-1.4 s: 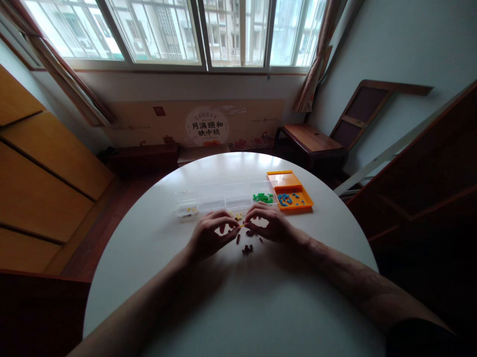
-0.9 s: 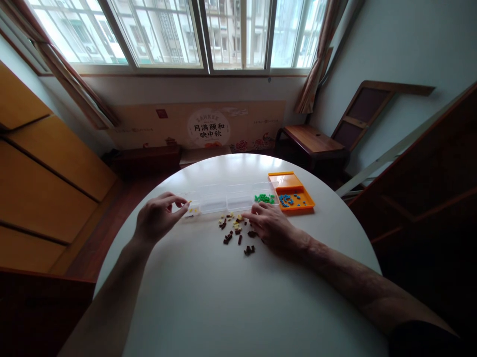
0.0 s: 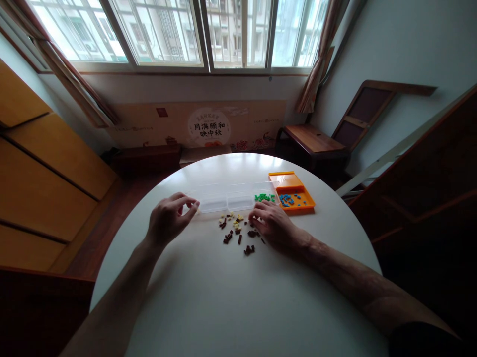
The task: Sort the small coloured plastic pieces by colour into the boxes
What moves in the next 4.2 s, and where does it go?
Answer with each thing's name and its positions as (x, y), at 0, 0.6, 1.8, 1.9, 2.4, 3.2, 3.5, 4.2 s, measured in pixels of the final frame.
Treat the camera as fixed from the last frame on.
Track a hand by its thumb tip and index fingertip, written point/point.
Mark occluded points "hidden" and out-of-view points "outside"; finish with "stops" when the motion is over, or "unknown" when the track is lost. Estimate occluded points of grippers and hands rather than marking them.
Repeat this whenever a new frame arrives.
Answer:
small yellow plastic piece: hidden hidden (243, 223) (240, 220) (198, 205) hidden hidden hidden
left hand: (197, 203)/(195, 207) (234, 224)/(236, 224) (238, 227)/(241, 227) (234, 222)/(236, 222) (195, 206)/(195, 207) (213, 214)/(215, 215) (229, 221)/(240, 216) (229, 220)/(229, 223)

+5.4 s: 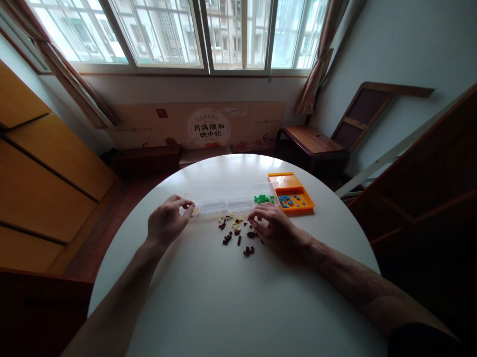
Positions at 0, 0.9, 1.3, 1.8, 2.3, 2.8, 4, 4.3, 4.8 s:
small yellow plastic piece: hidden hidden hidden (233, 225) (232, 220) (241, 224) (216, 213) (192, 208) (187, 204)
left hand: (192, 205)/(191, 207) (230, 227)/(234, 228) (231, 228)/(234, 228) (232, 227)/(233, 229) (229, 224)/(231, 224) (240, 228)/(243, 227) (216, 214)/(214, 215) (190, 207)/(188, 209) (185, 206)/(186, 204)
right hand: (252, 221)/(252, 225) (247, 227)/(238, 223) (246, 227)/(240, 225) (245, 229)/(245, 229) (246, 225)/(246, 224) (244, 226)/(245, 225) (247, 225)/(247, 226) (249, 226)/(249, 227) (251, 223)/(251, 226)

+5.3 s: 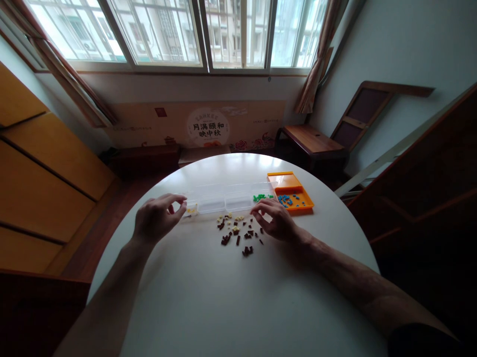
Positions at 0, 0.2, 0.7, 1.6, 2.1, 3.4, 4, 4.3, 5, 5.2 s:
small brown plastic piece: (224, 242) (224, 242) (224, 242) (223, 236) (221, 228) (227, 210) (235, 204) stops
small brown plastic piece: hidden hidden hidden hidden hidden hidden (248, 215) (244, 220) (228, 204) (231, 204)
left hand: (184, 203)/(185, 201) (202, 215)/(202, 217) (221, 241)/(221, 240) (221, 237)/(221, 237) (218, 230)/(219, 230) (227, 210)/(225, 209) (241, 216)/(238, 214) (242, 221)/(241, 220) (228, 205)/(227, 203) (228, 206)/(227, 208)
right hand: (255, 213)/(254, 217) (255, 218)/(253, 221) (251, 222)/(249, 224) (251, 222)/(248, 225) (251, 223)/(249, 225) (250, 232)/(249, 236) (250, 215)/(251, 218) (248, 220)/(248, 220) (251, 231)/(253, 230) (250, 233)/(250, 233)

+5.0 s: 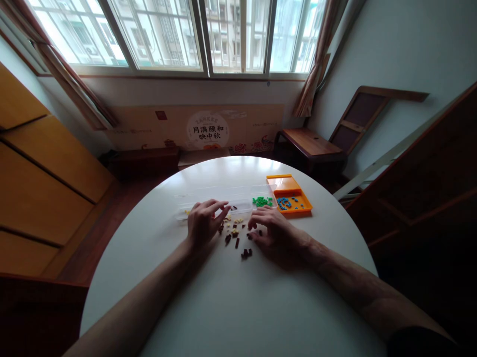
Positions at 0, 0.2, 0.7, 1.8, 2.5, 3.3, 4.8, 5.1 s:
small brown plastic piece: hidden hidden hidden (246, 231) (243, 225) (229, 209) (233, 207) (233, 207)
left hand: (228, 207)/(227, 206) (229, 209)/(228, 210) (232, 217)/(235, 217) (235, 222)/(238, 222) (239, 225)/(240, 225) (228, 210)/(229, 211) (230, 209)/(231, 211) (232, 211)/(232, 211)

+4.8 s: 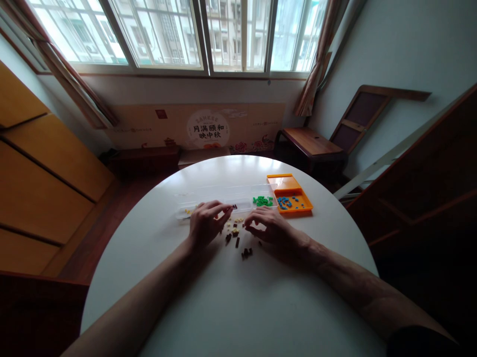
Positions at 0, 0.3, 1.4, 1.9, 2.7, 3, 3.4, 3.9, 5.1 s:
small brown plastic piece: (244, 225) (244, 226) (231, 211) (228, 208) (227, 208) (227, 208) hidden hidden hidden
small brown plastic piece: hidden hidden hidden (254, 217) (245, 222) (245, 224) (242, 222) (228, 206) (227, 208)
small brown plastic piece: hidden hidden hidden hidden hidden hidden hidden (258, 220) (246, 225)
left hand: (230, 209)/(231, 210) (232, 210)/(232, 211) (231, 210)/(230, 213) (228, 209)/(228, 210) (244, 227)/(242, 225) (243, 225)/(242, 225) (241, 221)/(240, 221) (228, 207)/(226, 208) (243, 227)/(244, 227)
right hand: (247, 228)/(247, 229) (246, 228)/(248, 228) (251, 220)/(252, 222) (257, 222)/(255, 220) (248, 225)/(248, 223) (248, 226)/(247, 223) (249, 221)/(249, 222) (267, 222)/(259, 221) (247, 229)/(248, 227)

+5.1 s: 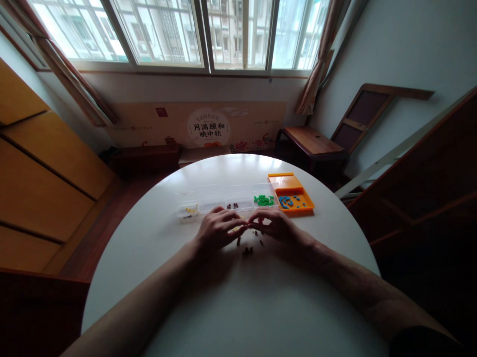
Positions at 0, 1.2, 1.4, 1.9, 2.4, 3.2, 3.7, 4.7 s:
small brown plastic piece: (247, 224) (230, 205) (230, 205) hidden hidden hidden hidden hidden
small brown plastic piece: hidden (259, 231) (258, 231) (255, 220) (246, 223) (244, 220) (229, 204) hidden
left hand: (245, 226)/(246, 225) (230, 206)/(228, 207) (230, 206)/(229, 208) (240, 218)/(239, 219) (246, 224)/(244, 222) (239, 221)/(243, 219) (227, 204)/(229, 205) (240, 220)/(239, 220)
right hand: (249, 227)/(250, 226) (263, 231)/(261, 233) (260, 232)/(261, 234) (258, 221)/(257, 224) (248, 226)/(249, 221) (250, 223)/(249, 214) (252, 225)/(251, 225) (254, 225)/(255, 226)

